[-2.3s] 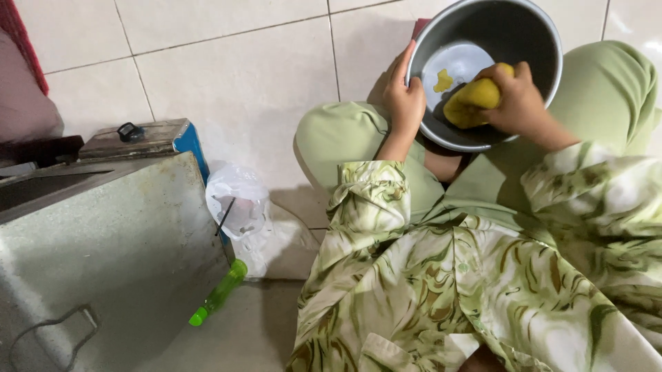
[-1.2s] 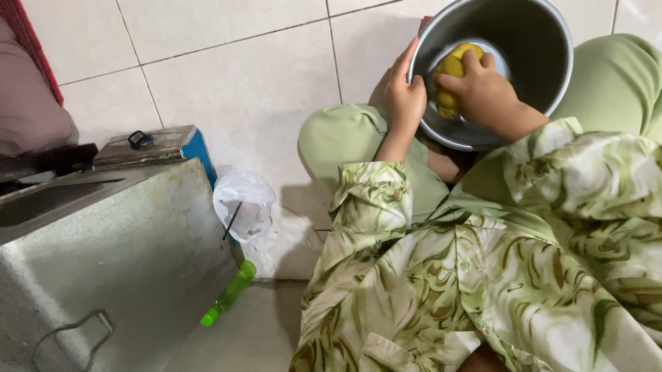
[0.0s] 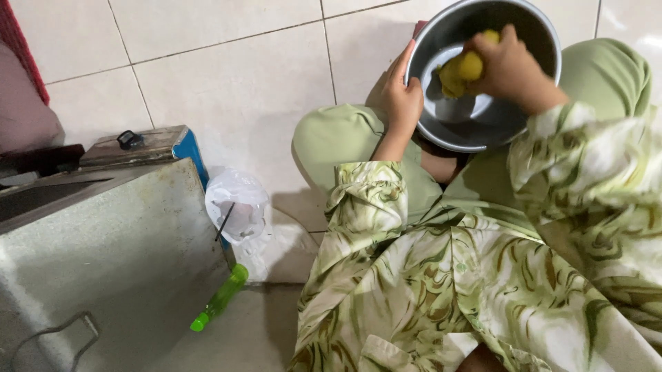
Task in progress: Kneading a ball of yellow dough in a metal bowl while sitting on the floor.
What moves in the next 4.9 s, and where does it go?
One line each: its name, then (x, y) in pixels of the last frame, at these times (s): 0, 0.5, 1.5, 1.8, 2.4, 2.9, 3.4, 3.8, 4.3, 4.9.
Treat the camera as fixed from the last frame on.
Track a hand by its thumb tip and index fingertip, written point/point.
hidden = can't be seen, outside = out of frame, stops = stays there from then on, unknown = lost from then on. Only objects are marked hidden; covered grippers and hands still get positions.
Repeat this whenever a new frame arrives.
yellow dough ball: (464, 67) (473, 43) (466, 75) (465, 97) (473, 88) (452, 78) (456, 74) (458, 88) (465, 75) (480, 81)
round metal bowl: (483, 74) (484, 71) (478, 78) (482, 84) (475, 81) (469, 81) stops
left hand: (411, 85)/(412, 43) (412, 83)/(413, 41) (406, 93)/(405, 54) (411, 86)/(423, 54) (491, 75)/(443, 58) (458, 101)/(467, 48) (481, 92)/(493, 50) (440, 111)/(466, 69) (476, 80)/(460, 56) (479, 108)/(480, 47)
right hand: (472, 90)/(469, 45) (481, 64)/(476, 22) (463, 119)/(450, 87) (531, 73)/(521, 63) (544, 17)/(529, 16) (523, 40)/(522, 26) (524, 36)/(518, 24) stops

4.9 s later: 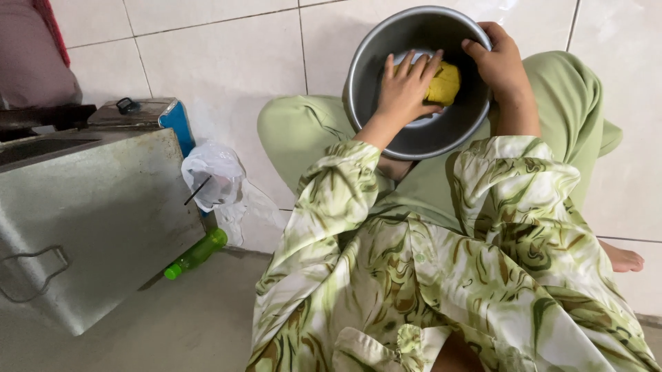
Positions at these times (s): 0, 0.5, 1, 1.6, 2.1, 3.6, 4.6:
yellow dough ball: (434, 85) (426, 83) (416, 77) (427, 78) (417, 90) (416, 90) (413, 96)
left hand: (440, 112)/(438, 51) (443, 102)/(443, 66) (426, 96)/(421, 60) (430, 85)/(425, 50) (405, 115)/(409, 70) (407, 108)/(421, 63) (417, 121)/(420, 62)
right hand: (470, 45)/(470, 29) (470, 48)/(469, 31) (470, 44)/(469, 29) (471, 44)/(472, 28) (427, 123)/(418, 65) (426, 118)/(425, 66) (437, 87)/(437, 74)

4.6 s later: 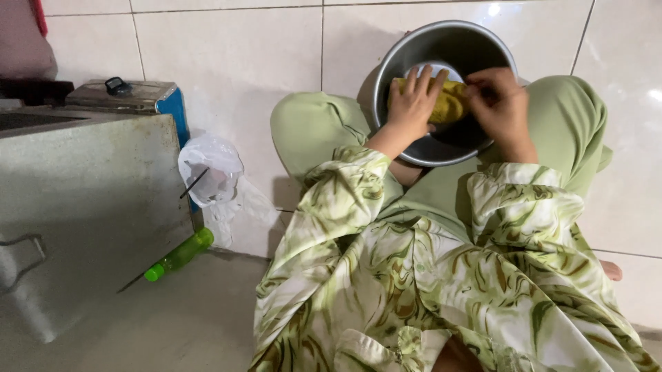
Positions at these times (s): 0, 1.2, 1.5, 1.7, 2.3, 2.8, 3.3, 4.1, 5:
yellow dough ball: (434, 101) (440, 82) (438, 112) (438, 103) (440, 112) (433, 108) (437, 80) (423, 97) (431, 83)
left hand: (431, 127)/(443, 70) (431, 93)/(465, 57) (424, 116)/(461, 94) (428, 119)/(461, 83) (420, 116)/(457, 94) (392, 73)/(392, 46) (392, 76)/(393, 40) (385, 78)/(388, 45) (386, 78)/(389, 41)
right hand: (469, 92)/(472, 79) (505, 58)/(509, 35) (504, 60)/(507, 38) (503, 63)/(507, 40) (501, 62)/(504, 40) (411, 129)/(396, 95) (427, 96)/(434, 52) (434, 118)/(411, 77) (428, 103)/(442, 48)

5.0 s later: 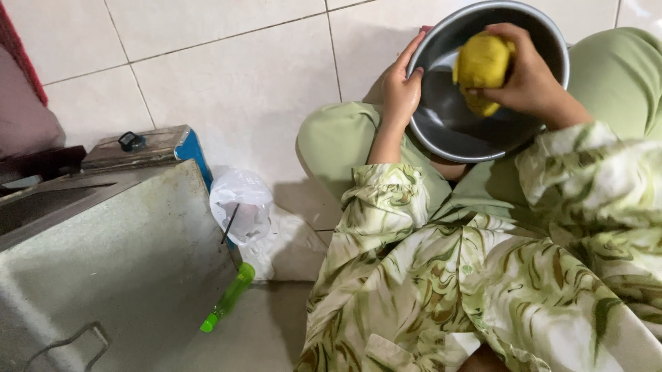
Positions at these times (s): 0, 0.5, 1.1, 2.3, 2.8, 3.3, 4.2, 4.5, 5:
yellow dough ball: (482, 70) (481, 82) (465, 80) (465, 99) (471, 74) (472, 91) (452, 86) (450, 80) (461, 77)
left hand: (420, 74)/(420, 34) (420, 72)/(421, 32) (420, 72)/(420, 33) (420, 75)/(421, 35) (420, 76)/(421, 37) (423, 68)/(421, 41) (419, 74)/(414, 45) stops
right hand: (480, 92)/(493, 29) (477, 112)/(510, 43) (470, 98)/(489, 58) (440, 128)/(430, 78) (463, 101)/(476, 40) (441, 113)/(422, 90) (460, 88)/(470, 70) (472, 54)/(477, 63) (429, 98)/(444, 46)

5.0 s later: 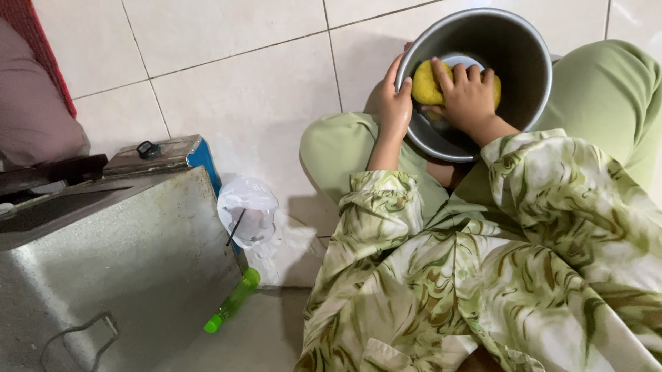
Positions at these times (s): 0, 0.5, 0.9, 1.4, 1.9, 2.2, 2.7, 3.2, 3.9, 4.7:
yellow dough ball: (454, 86) (456, 99) (459, 97) (453, 63) (455, 76) (455, 70) (446, 89) (461, 72) (458, 91) (459, 95)
right hand: (424, 106)/(436, 57) (457, 137)/(438, 86) (435, 124)/(417, 93) (444, 85)/(455, 35) (452, 93)/(464, 69) (461, 69)/(473, 52) (433, 121)/(444, 60) (439, 83)/(434, 46) (430, 101)/(416, 74) (426, 100)/(421, 78)

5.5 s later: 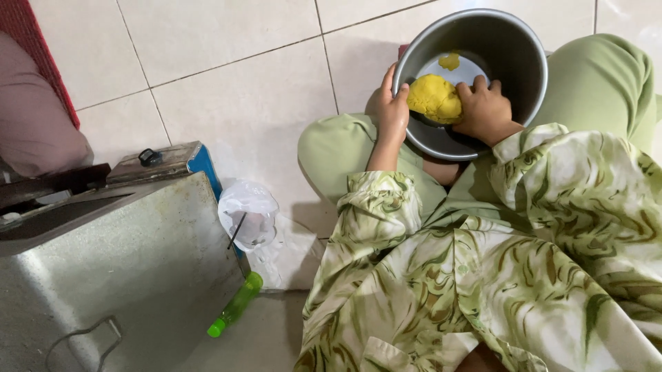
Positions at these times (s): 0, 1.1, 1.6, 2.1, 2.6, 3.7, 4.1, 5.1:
yellow dough ball: (440, 100) (464, 69) (442, 102) (454, 91) (473, 84) (444, 98) (485, 70) (446, 80)
round metal bowl: (471, 85) (477, 73) (473, 84) (472, 83) (469, 80) (472, 72) stops
left hand: (406, 89)/(398, 64) (414, 79)/(404, 52) (407, 94)/(399, 67) (407, 92)/(402, 66) (406, 89)/(398, 65) (406, 84)/(399, 59) stops
right hand: (461, 125)/(461, 86) (460, 80)/(464, 29) (457, 121)/(423, 93) (423, 99)/(423, 65) (478, 107)/(498, 53) (459, 122)/(434, 105) (496, 97)/(489, 57) (468, 116)/(456, 60)

